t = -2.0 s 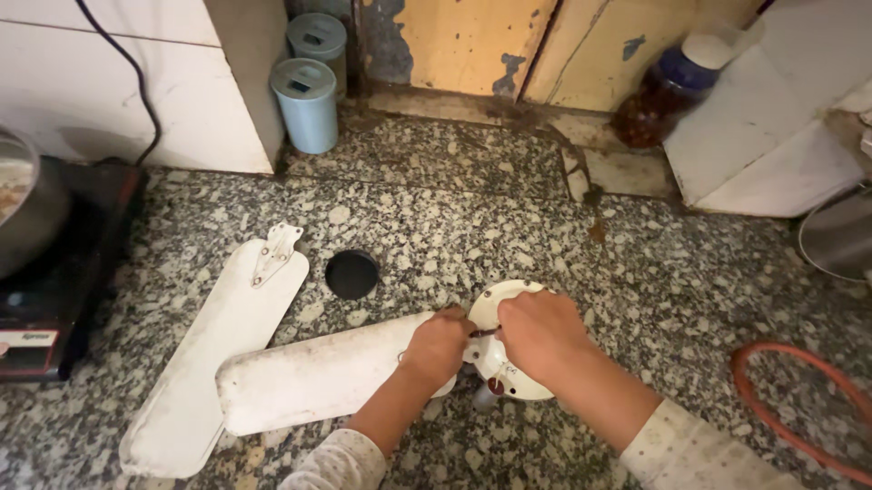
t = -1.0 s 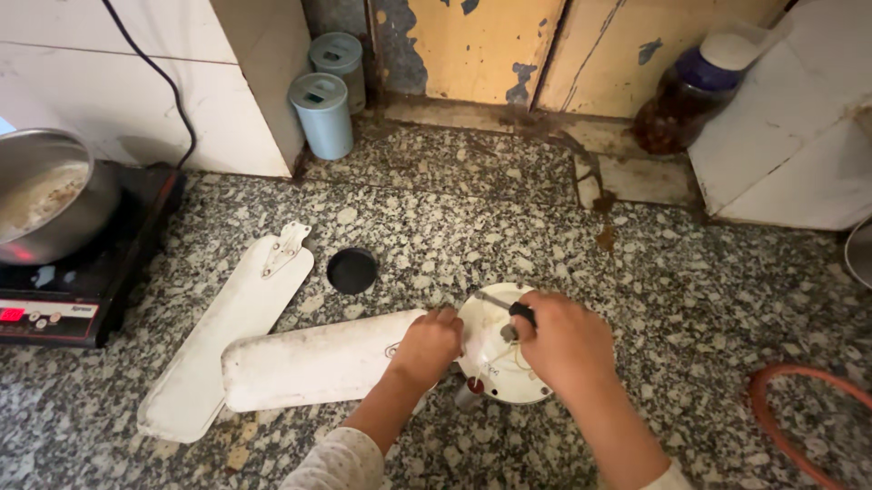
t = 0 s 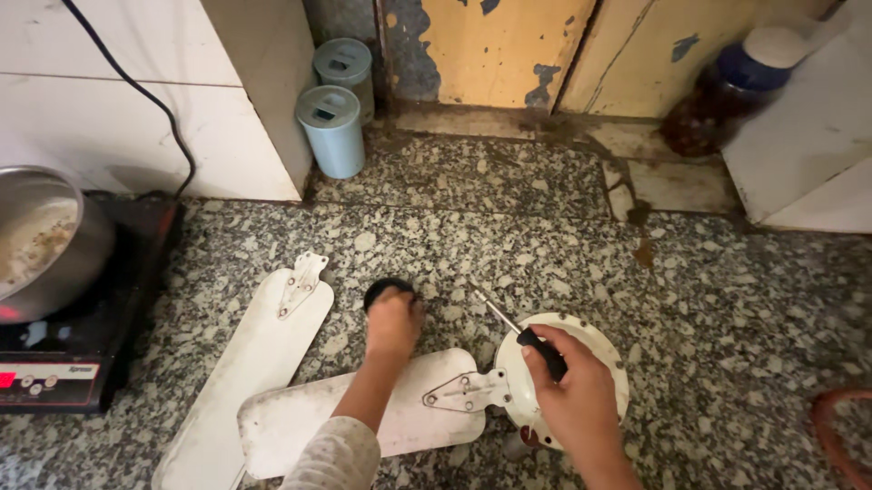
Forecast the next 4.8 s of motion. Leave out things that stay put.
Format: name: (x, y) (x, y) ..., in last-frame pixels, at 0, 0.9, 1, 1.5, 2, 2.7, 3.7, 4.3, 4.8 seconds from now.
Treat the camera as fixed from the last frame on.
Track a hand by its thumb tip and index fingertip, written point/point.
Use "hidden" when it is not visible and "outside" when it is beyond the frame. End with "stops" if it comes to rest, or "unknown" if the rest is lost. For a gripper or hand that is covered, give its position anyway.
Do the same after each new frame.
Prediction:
black-handled screwdriver: (525, 336) (542, 409) (540, 408) (540, 406) (529, 404) (501, 398) (510, 389) (529, 394) (506, 389)
white fan blade: (362, 411) (345, 413) (344, 412) (344, 404) (342, 402) (344, 406) (340, 406) (336, 403) (333, 396)
left hand: (418, 302)/(410, 294) (450, 448)/(471, 349) (450, 448)/(472, 348) (445, 446)/(470, 348) (442, 442)/(471, 348) (439, 445)/(470, 349) (442, 447)/(470, 346) (441, 442)/(471, 347) (437, 440)/(469, 347)
right hand: (526, 345)/(537, 322) (549, 427)/(548, 415) (546, 422)/(546, 411) (552, 422)/(551, 415) (541, 416)/(543, 411) (536, 405)/(535, 403) (555, 397)/(559, 400) (532, 402)/(536, 408) (553, 410)/(528, 384)

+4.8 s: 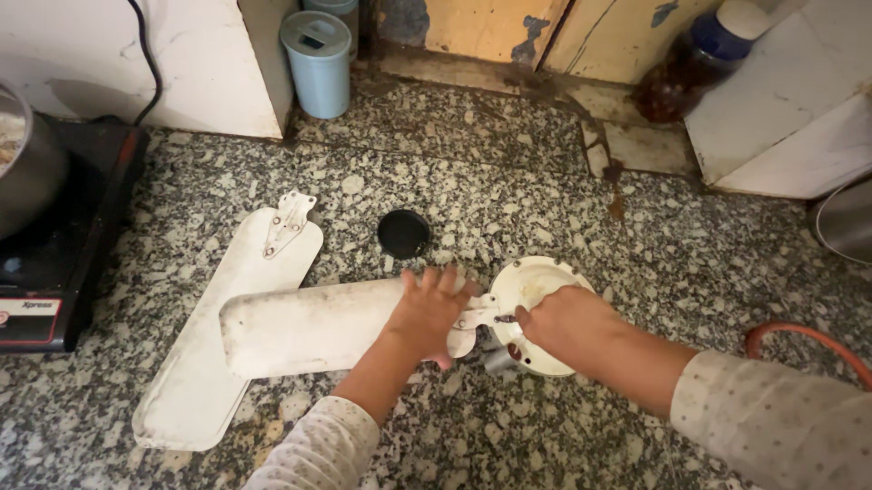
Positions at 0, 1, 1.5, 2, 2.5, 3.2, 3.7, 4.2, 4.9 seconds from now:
black-handled screwdriver: (511, 318) (539, 318) (533, 319) (521, 316) (525, 313) (508, 314) (552, 310) (545, 318) (540, 319)
right hand: (557, 333)/(531, 314) (549, 331)/(554, 327) (547, 335)/(548, 332) (538, 319)/(550, 326) (542, 311)/(538, 311) (553, 316)/(540, 314) (563, 325)/(569, 313) (556, 324)/(551, 324) (552, 315)/(561, 324)

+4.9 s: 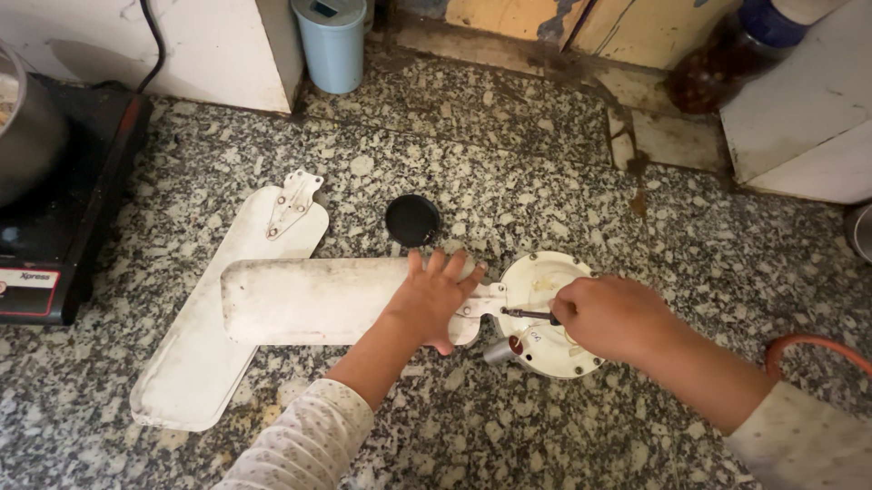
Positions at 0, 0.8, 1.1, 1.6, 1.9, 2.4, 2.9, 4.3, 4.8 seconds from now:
black-handled screwdriver: (545, 316) (540, 319) (543, 312) (539, 316) (541, 313) (540, 312) (528, 310) (538, 314) (531, 310)
right hand: (558, 313)/(566, 323) (553, 333)/(564, 323) (558, 328)/(560, 318) (552, 325)/(565, 326) (554, 322)/(567, 323) (550, 323)/(566, 324) (549, 318)/(549, 303) (549, 308)/(573, 322) (541, 320)/(561, 311)

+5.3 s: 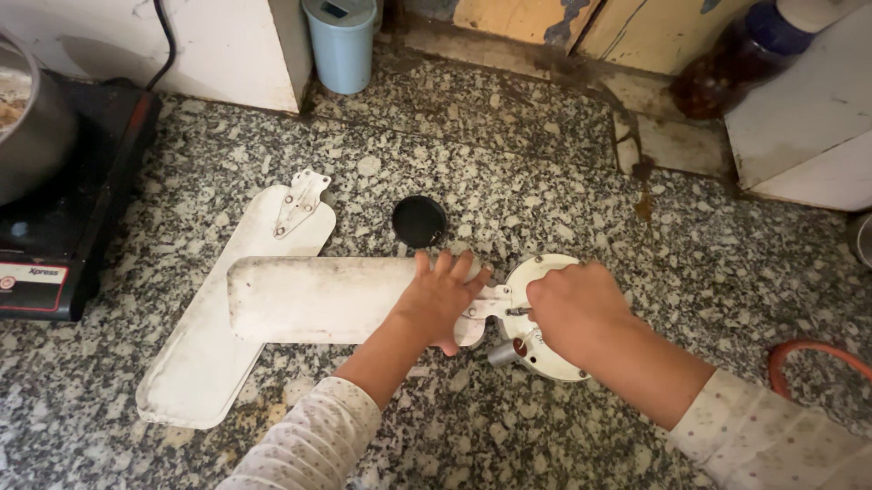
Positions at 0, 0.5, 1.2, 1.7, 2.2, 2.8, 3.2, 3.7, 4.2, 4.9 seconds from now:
right hand: (539, 316)/(552, 314) (548, 312)/(552, 307) (569, 313)/(565, 311) (551, 316)/(556, 309) (540, 323)/(556, 312) (538, 307)/(559, 309) (542, 314)/(556, 316) (551, 305)/(559, 311) (537, 311)/(558, 306) (538, 318)/(562, 312)

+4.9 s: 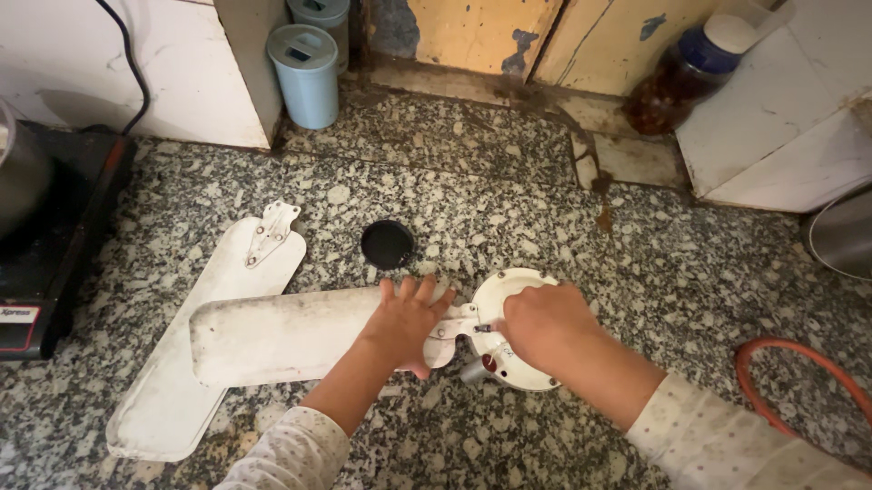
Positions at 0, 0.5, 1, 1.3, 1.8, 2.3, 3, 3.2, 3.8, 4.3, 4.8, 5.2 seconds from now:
black-handled screwdriver: (490, 328) (494, 327) (499, 327) (492, 324) (532, 282) (551, 285) stops
white fan blade: (319, 335) (318, 334) (320, 335) (320, 335) (333, 339) (345, 335) (344, 339) (344, 336) (345, 334) (344, 335) (339, 339) (345, 335)
left hand: (418, 379)/(449, 288) (417, 379)/(449, 289) (417, 379)/(447, 290) (419, 379)/(448, 288) (425, 381)/(451, 289) (468, 330)/(478, 325) (469, 340)/(473, 322) (466, 335)/(478, 322) (469, 326)/(476, 315) (470, 332)/(483, 318) (466, 325)/(470, 316) (472, 342)/(485, 318)
right hand: (502, 334)/(525, 327) (514, 330)/(520, 321) (513, 334)/(521, 317) (513, 339)/(518, 329) (526, 297)/(537, 277) (537, 295)/(546, 287) stops

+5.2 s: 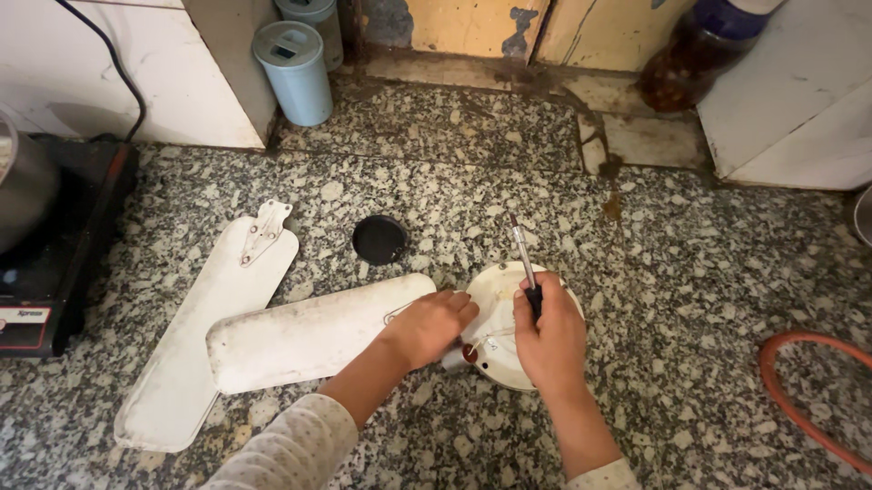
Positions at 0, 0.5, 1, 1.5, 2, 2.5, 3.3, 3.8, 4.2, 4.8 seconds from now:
black-handled screwdriver: (531, 283) (531, 285) (530, 287) (529, 289) (529, 287) (529, 288) (526, 286) (525, 288) (517, 294) (514, 301)
left hand: (457, 341)/(471, 316) (453, 326)/(467, 312) (454, 323)/(464, 308) (452, 329)/(454, 311) (455, 330)/(455, 313) (458, 325)/(457, 314) (452, 331)/(469, 318) (455, 330)/(473, 318) (458, 333)/(470, 318) (460, 321)/(460, 311)
right hand: (519, 296)/(531, 287) (517, 297)/(529, 287) (517, 300)/(529, 290) (517, 298)/(529, 289) (517, 300)/(529, 290) (516, 300)/(527, 289) (515, 300)/(526, 288) (513, 301)/(525, 291) (507, 305)/(519, 292) (502, 312)/(511, 297)

